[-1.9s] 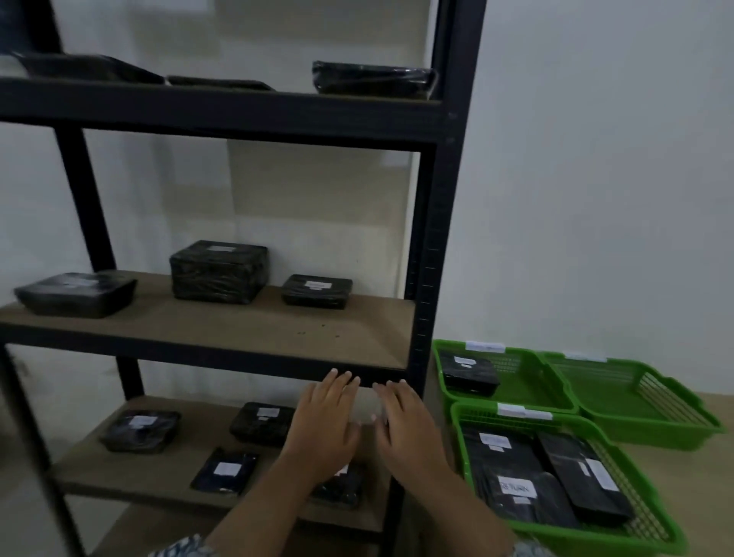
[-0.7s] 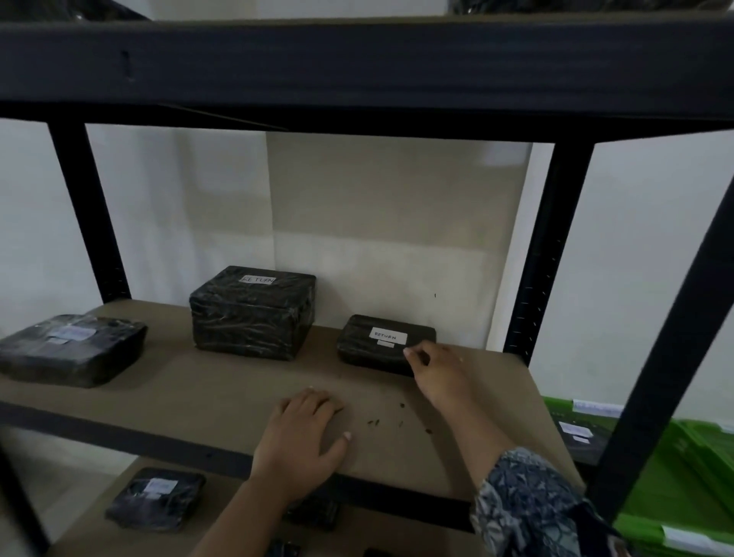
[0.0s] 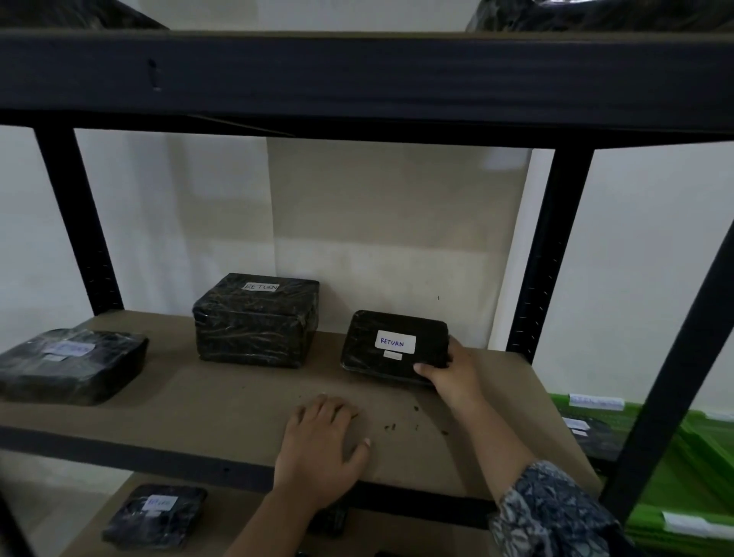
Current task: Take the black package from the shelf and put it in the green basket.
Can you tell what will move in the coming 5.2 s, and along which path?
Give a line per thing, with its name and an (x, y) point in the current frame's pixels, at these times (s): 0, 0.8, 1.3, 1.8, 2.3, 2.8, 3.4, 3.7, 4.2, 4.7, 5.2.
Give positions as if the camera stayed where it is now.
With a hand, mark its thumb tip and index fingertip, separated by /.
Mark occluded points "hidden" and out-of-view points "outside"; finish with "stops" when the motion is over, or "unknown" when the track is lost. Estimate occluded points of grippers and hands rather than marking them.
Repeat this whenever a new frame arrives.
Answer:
flat black wrapped package with RETURN label: (395, 347) (454, 452) outside outside outside (637, 467) (609, 474) (623, 478) stops
left hand: (367, 437)/(358, 408) (361, 551)/(368, 486) outside outside outside/(677, 518) (589, 500)/(564, 464) (593, 493)/(564, 464) (590, 491)/(564, 458) (663, 552)/(625, 497) outside outside/(390, 546)
right hand: (414, 367)/(431, 338) (504, 483)/(521, 444) outside outside outside (681, 477)/(681, 463) (641, 483)/(642, 481) (645, 476)/(647, 462) (708, 551)/(690, 504) outside outside/(432, 523)

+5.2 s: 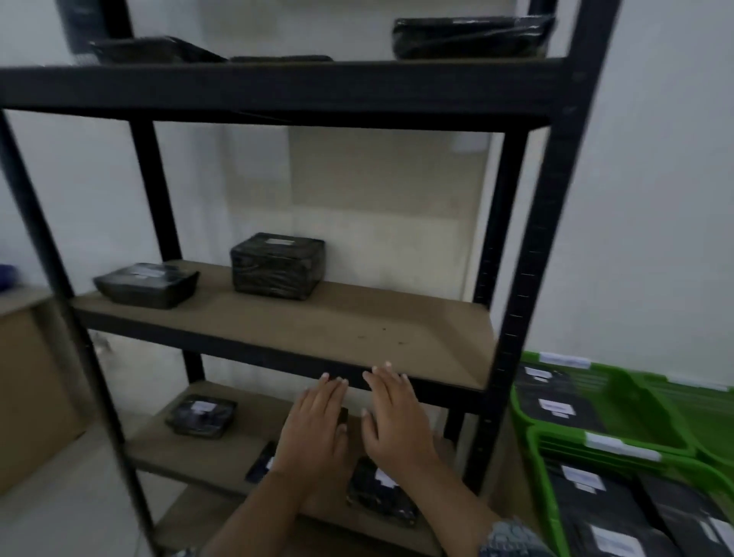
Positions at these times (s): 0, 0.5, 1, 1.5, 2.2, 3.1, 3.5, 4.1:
black wrapped container with RETURN label: (147, 284) (147, 284) (147, 284) (147, 284) (147, 284) (149, 282) (178, 283) (172, 286)
left hand: (342, 426)/(340, 392) (232, 336)/(236, 311) (243, 316)/(250, 302) (241, 315)/(249, 303) (225, 315)/(242, 305) (91, 309)/(101, 288) (112, 301)/(118, 280) (122, 305)/(132, 291)
right hand: (366, 406)/(366, 376) (274, 319)/(282, 296) (275, 272)/(280, 238) (276, 287)/(267, 267) (286, 279)/(279, 245) (132, 287)/(157, 272) (162, 297)/(183, 277) (160, 305)/(181, 270)

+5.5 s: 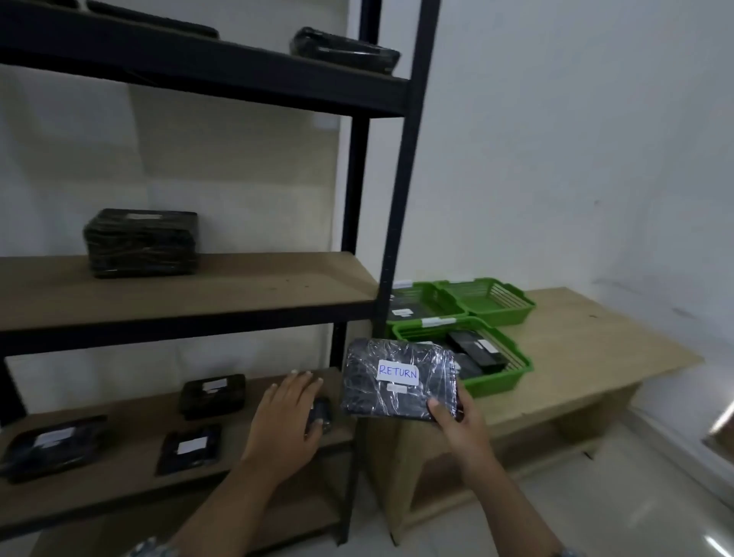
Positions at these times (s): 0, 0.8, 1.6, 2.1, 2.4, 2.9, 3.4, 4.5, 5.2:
black wrapped container with RETURN label: (400, 379) (484, 326) (443, 284) (434, 291) (427, 302) stops
black wrapped container with RETURN label: (320, 413) (320, 413) (320, 413) (320, 413) (320, 413) (320, 413) (320, 413) (320, 413) (303, 412)
left hand: (317, 419)/(316, 381) (429, 339)/(428, 316) (403, 318)/(395, 299) (400, 316)/(378, 304) (399, 316)/(380, 302) (413, 315)/(397, 296) (423, 344)/(410, 334) (291, 445)/(280, 421) (274, 445)/(262, 437)
right hand: (427, 403)/(437, 379) (506, 337)/(513, 325) (449, 290)/(459, 298) (433, 289)/(432, 307) (425, 299)/(426, 314) (422, 301)/(430, 292) (421, 353)/(421, 347) (316, 415)/(314, 397) (304, 421)/(331, 390)

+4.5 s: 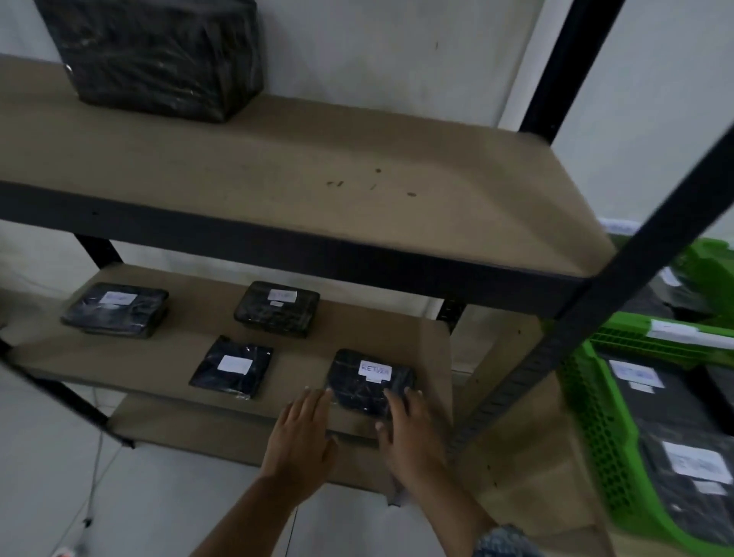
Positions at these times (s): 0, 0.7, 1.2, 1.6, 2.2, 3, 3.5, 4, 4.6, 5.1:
black wrapped container with RETURN label: (369, 382) (372, 383) (372, 393) (373, 419) (662, 514) outside outside outside outside outside
left hand: (328, 445)/(325, 398) (322, 411)/(314, 389) (322, 416)/(317, 393) (295, 465)/(292, 420) outside/(490, 458) outside outside outside outside outside
right hand: (380, 415)/(388, 381) (368, 398)/(423, 367) (376, 408)/(423, 375) (389, 435)/(439, 406) outside outside outside outside outside outside

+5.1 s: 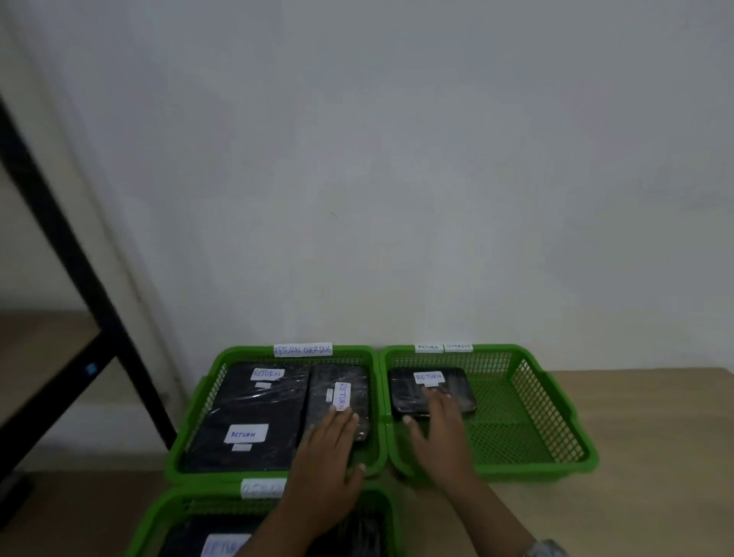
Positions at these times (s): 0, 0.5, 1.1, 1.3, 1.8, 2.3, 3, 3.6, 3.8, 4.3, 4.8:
left hand: (362, 471)/(356, 424) outside outside outside outside outside outside outside outside outside outside
right hand: (405, 412)/(424, 383) outside outside outside outside outside outside outside outside outside outside

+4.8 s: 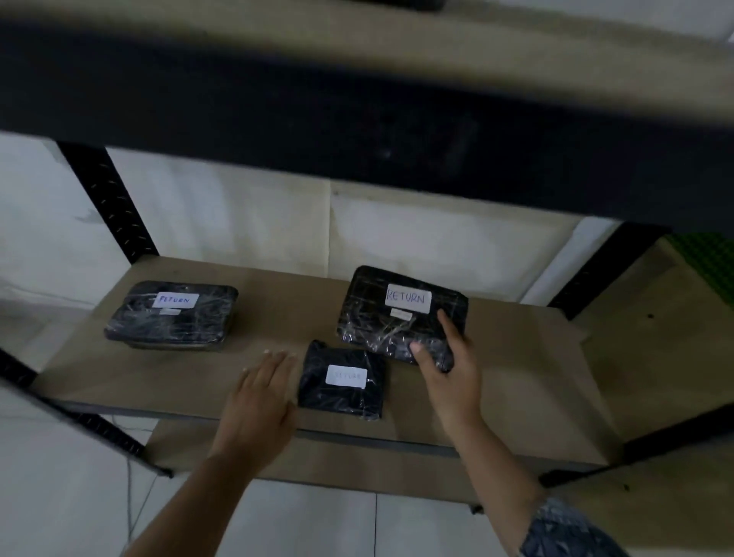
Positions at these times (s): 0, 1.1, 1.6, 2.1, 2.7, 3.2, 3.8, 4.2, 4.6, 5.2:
black wrapped container with RETURN label: (403, 317) outside outside outside outside outside outside outside stops
left hand: (289, 399)/(289, 365) outside outside outside outside outside outside outside outside outside

